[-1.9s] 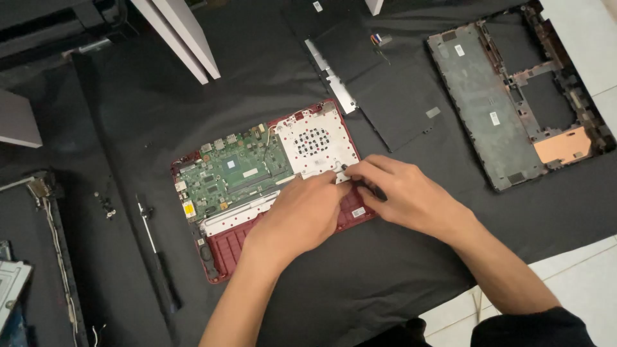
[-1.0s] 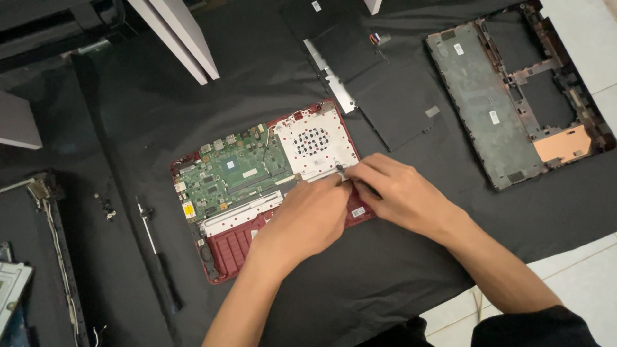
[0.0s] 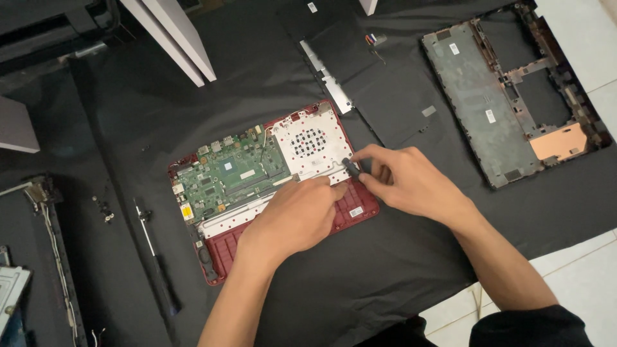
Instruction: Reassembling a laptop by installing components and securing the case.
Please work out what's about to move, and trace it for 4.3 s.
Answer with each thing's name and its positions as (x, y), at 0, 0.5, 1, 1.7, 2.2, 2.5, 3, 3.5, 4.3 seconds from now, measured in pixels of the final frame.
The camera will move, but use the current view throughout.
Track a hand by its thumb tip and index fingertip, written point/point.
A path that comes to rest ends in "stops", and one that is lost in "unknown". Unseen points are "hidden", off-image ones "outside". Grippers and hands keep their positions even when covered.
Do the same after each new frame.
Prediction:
small black speaker module: (362, 169) (358, 174) (356, 173) (354, 174) (350, 174) (356, 178) (359, 179) stops
right hand: (364, 179)/(356, 160) (364, 180)/(343, 150) (360, 185)/(348, 158) (359, 186)/(347, 158) (356, 184)/(343, 155) (362, 180)/(345, 154) (364, 186)/(350, 160) stops

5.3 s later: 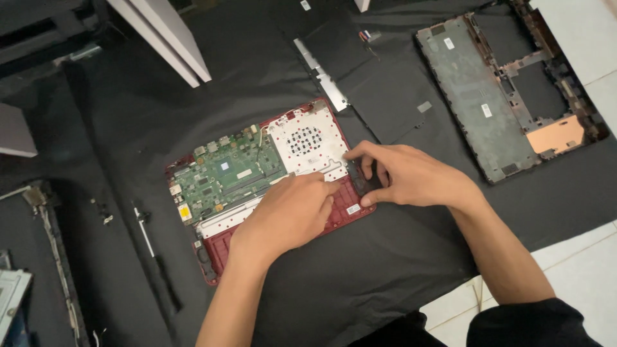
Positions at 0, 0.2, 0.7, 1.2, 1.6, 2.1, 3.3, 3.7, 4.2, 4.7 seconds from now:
flat black laptop battery: (362, 72) (362, 72) (362, 72) (362, 72) (362, 72) (362, 72) (363, 60) (274, 152) (258, 190) (261, 208)
left hand: (330, 198)/(337, 193) (305, 188)/(312, 185) (144, 181)/(152, 160) (150, 186)/(151, 185) (148, 178)/(150, 182) (147, 178)/(153, 180) (120, 181)/(114, 168) (197, 153)/(183, 120) (176, 207)/(178, 196) (190, 231)/(182, 204)
right hand: (367, 206)/(345, 156) (363, 206)/(346, 156) (351, 205)/(341, 159) (351, 187)/(347, 162) (353, 181)/(344, 158) (357, 174)/(342, 155) (376, 127)/(409, 59) (330, 204)/(315, 130) (338, 160)/(328, 143) (335, 167)/(326, 156)

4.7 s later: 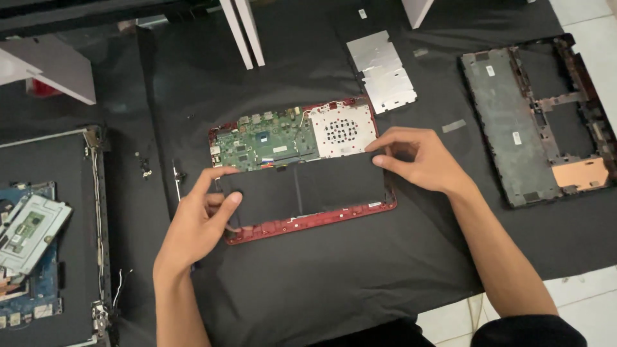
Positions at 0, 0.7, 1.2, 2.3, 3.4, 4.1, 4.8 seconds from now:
left hand: (239, 197)/(235, 173) (239, 211)/(228, 187) (225, 199)/(222, 183) (216, 200)/(213, 190) (216, 195)/(220, 184) stops
right hand: (376, 162)/(370, 151) (372, 166)/(364, 152) (369, 171)/(364, 159) (246, 199)/(240, 189) (247, 199)/(238, 191) (247, 200)/(231, 188) (246, 201)/(229, 192)

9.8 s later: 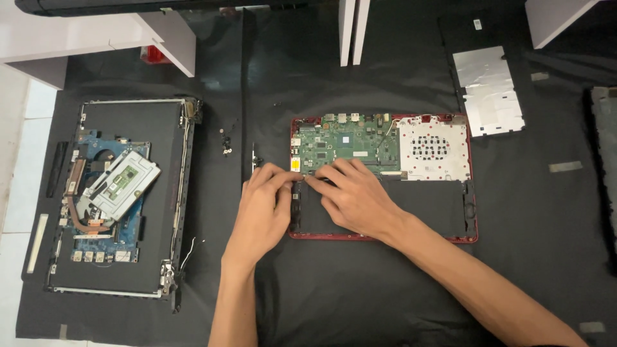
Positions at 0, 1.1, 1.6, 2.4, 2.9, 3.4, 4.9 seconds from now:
left hand: (287, 184)/(299, 178) (287, 184)/(298, 176) (288, 186)/(301, 179) (287, 187)/(293, 181) (285, 187)/(288, 184) (285, 187)/(287, 183) (281, 184)/(283, 181)
right hand: (324, 197)/(308, 179) (324, 198)/(309, 178) (326, 198)/(310, 176) (322, 190)/(315, 178) (307, 178)/(306, 172) (308, 178)/(307, 173) (308, 176)/(291, 156)

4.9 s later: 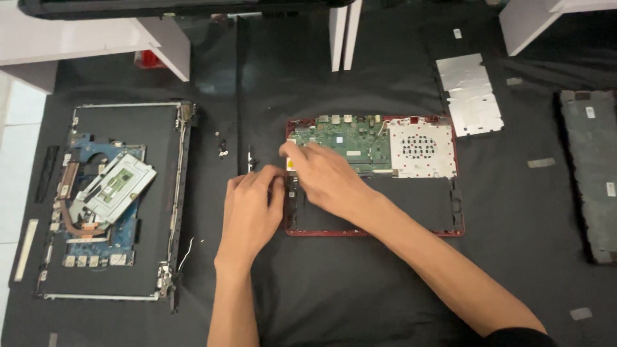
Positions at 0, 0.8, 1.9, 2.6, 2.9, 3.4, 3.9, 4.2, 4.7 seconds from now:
screwdriver with dark blue handle: (250, 162) (236, 178) (213, 97) (217, 99) (218, 100) (251, 126) (273, 145) (273, 146) (244, 139)
left hand: (278, 180)/(280, 177) (238, 181)/(224, 184) (240, 80)/(232, 79) (244, 84)/(237, 85) (245, 87)/(237, 88) (252, 106)/(242, 111) (277, 128)/(267, 128) (279, 129)/(269, 130) (244, 118)/(236, 124)
right hand: (304, 173)/(288, 153) (312, 200)/(309, 187) (313, 200)/(308, 188) (313, 199)/(308, 188) (313, 201)/(308, 188) (323, 180)/(320, 152) (324, 179)/(319, 169) (323, 180)/(320, 174) (321, 182)/(320, 177)

